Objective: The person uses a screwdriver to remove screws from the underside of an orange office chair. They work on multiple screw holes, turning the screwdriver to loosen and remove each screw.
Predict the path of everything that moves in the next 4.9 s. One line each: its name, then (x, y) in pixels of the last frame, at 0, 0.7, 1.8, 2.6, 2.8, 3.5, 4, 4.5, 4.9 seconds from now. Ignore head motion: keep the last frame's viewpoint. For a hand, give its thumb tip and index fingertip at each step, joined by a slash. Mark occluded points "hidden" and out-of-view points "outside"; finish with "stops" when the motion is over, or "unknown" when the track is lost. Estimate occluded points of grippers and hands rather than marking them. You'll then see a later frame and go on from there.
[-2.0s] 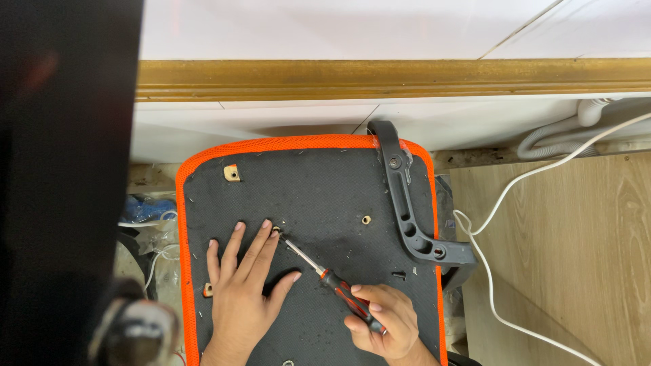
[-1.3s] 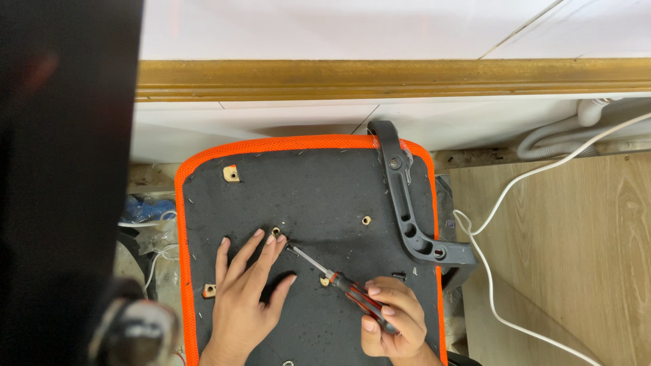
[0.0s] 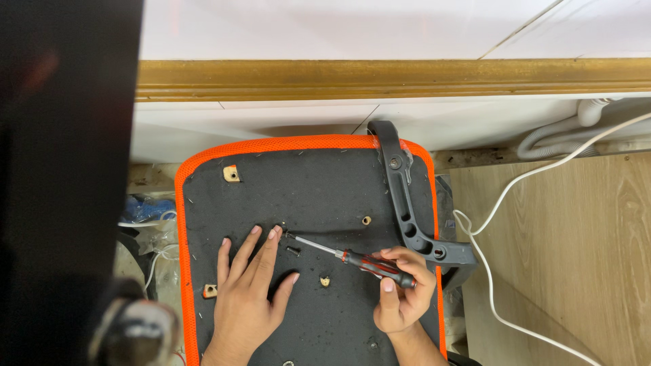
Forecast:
red and black screwdriver: (356, 259) (354, 254) (345, 273) (343, 278) stops
right hand: (387, 279)/(401, 262) (381, 269)/(402, 255) (364, 291)/(386, 281) (352, 301)/(367, 295) (355, 298)/(369, 292) (350, 300)/(365, 294) (350, 297)/(367, 291) (346, 302)/(369, 289) (352, 300)/(374, 288)

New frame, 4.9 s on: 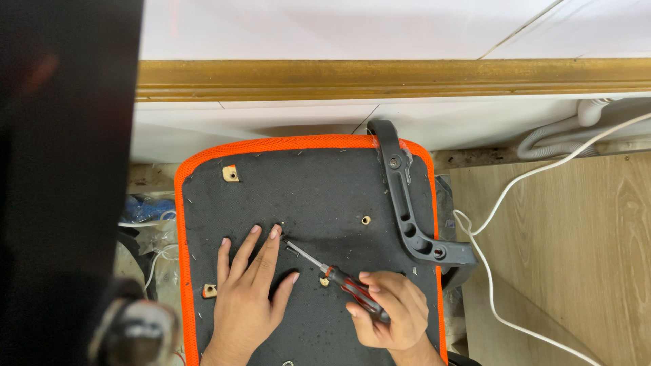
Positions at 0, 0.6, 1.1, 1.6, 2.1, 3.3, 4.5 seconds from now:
red and black screwdriver: (341, 281) (341, 278) (337, 285) (337, 281) (338, 276) (334, 282) (323, 280)
right hand: (352, 300)/(375, 288) (350, 298)/(378, 283) (344, 309)/(363, 301) (344, 302)/(372, 287) (344, 299)/(377, 284) (339, 313)/(371, 290) (327, 309)/(366, 293)

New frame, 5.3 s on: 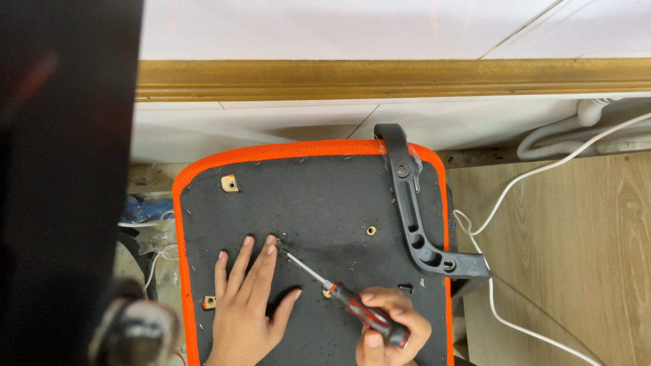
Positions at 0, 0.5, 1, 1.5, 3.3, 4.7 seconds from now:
red and black screwdriver: (348, 298) (367, 254) (420, 260) (459, 298) (379, 221) (379, 221)
black screw: (282, 247) (298, 261) hidden hidden hidden hidden
left hand: (296, 291)/(269, 245) (293, 283)/(284, 257) (295, 288)/(295, 269) (299, 280)/(289, 266) (293, 276)/(288, 264) (294, 276)/(289, 263)
right hand: (375, 331)/(399, 308) (407, 271)/(422, 249) (450, 289)/(470, 272) (497, 318)/(499, 294) (367, 226)/(369, 223) (365, 219)/(377, 210)

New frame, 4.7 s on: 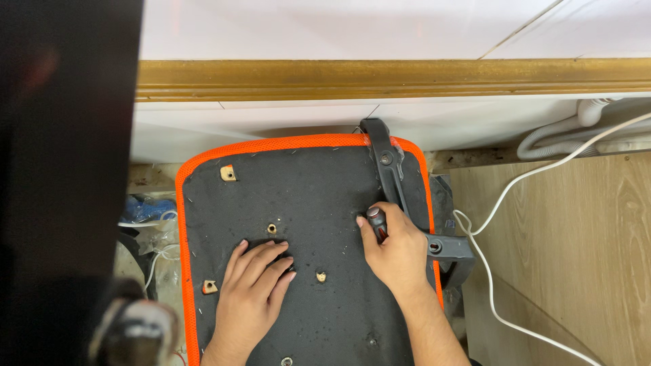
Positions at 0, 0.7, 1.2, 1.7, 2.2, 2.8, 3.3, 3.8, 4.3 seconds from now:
red and black screwdriver: (377, 221) (417, 262) (407, 250) (405, 241) (403, 241) (403, 241) (407, 240) (413, 239) (348, 284)
black screw: (397, 275) (397, 275) (360, 215) stops
left hand: (293, 274)/(289, 261) (292, 274)/(288, 261) (292, 274)/(288, 261) (292, 274)/(288, 261) (292, 274)/(287, 261) (292, 274)/(288, 261) (291, 274)/(287, 261) (291, 274)/(287, 262) (318, 303)/(298, 268)
right hand: (363, 218)/(375, 210) (480, 289)/(434, 282) (464, 278)/(421, 269) (471, 272)/(425, 235) (452, 270)/(414, 243) (464, 267)/(416, 242) (476, 270)/(422, 239) (465, 276)/(434, 236) (420, 264)/(378, 262)

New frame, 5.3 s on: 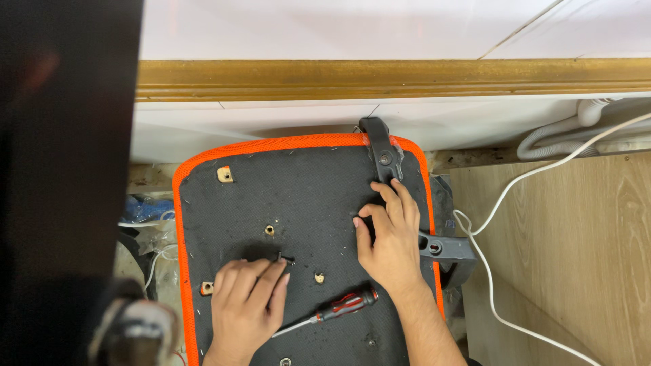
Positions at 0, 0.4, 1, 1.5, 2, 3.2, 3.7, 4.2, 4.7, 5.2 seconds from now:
red and black screwdriver: (325, 314) (325, 314) (325, 314) (325, 314) (325, 314) (325, 314) (325, 314) (325, 314) (334, 315) (353, 251)
black screw: (358, 216) (359, 215) (359, 216) hidden hidden (368, 220) (318, 267) hidden hidden hidden
black screw: (288, 260) (291, 262) hidden hidden hidden hidden (305, 268) (315, 269) (308, 268) (293, 274)
left hand: (286, 277)/(282, 263) (291, 272)/(285, 253) (291, 273)/(288, 263) (292, 272)/(288, 261) (291, 272)/(288, 262) (290, 269)/(287, 262) (299, 282)/(298, 259) (313, 281)/(312, 266) (306, 273)/(302, 265) (260, 261)/(252, 241)
right hand: (359, 221)/(363, 215) (360, 219)/(364, 216) (361, 223)/(364, 215) (359, 223)/(365, 213) (359, 222)/(366, 212) (365, 227)/(371, 218) (326, 271)/(326, 261) (344, 362)/(340, 317) (346, 325)/(346, 300) (369, 269)/(385, 246)

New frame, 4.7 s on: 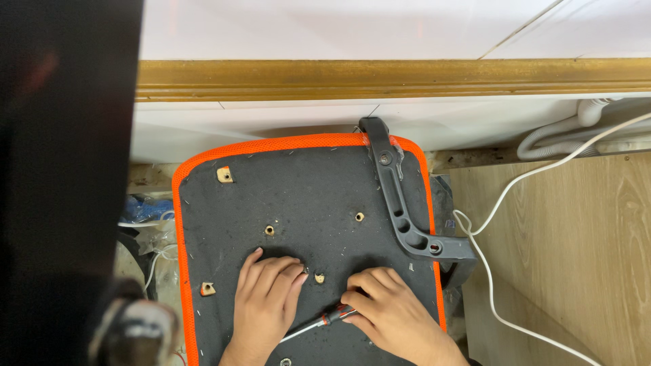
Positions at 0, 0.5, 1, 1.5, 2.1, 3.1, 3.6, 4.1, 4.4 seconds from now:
red and black screwdriver: (331, 317) (349, 253) (346, 237) (354, 241) (343, 267) (339, 274) stops
black screw: hidden (261, 255) (262, 249) (273, 233) (277, 238) stops
black screw: (305, 269) (291, 276) stops
left hand: (304, 275)/(299, 267) (258, 263)/(250, 243) (261, 252)/(254, 247) (270, 238)/(269, 228) (271, 244)/(269, 225) (272, 259)/(268, 222) (278, 260)/(262, 226) (282, 265)/(265, 226) (283, 266)/(267, 226)
right hand: (344, 326)/(344, 301) (367, 269)/(383, 246) (369, 248)/(387, 234) (374, 249)/(401, 226) (353, 285)/(387, 271) (348, 289)/(381, 279) (357, 290)/(384, 269) (354, 291)/(378, 273) (346, 290)/(374, 277)

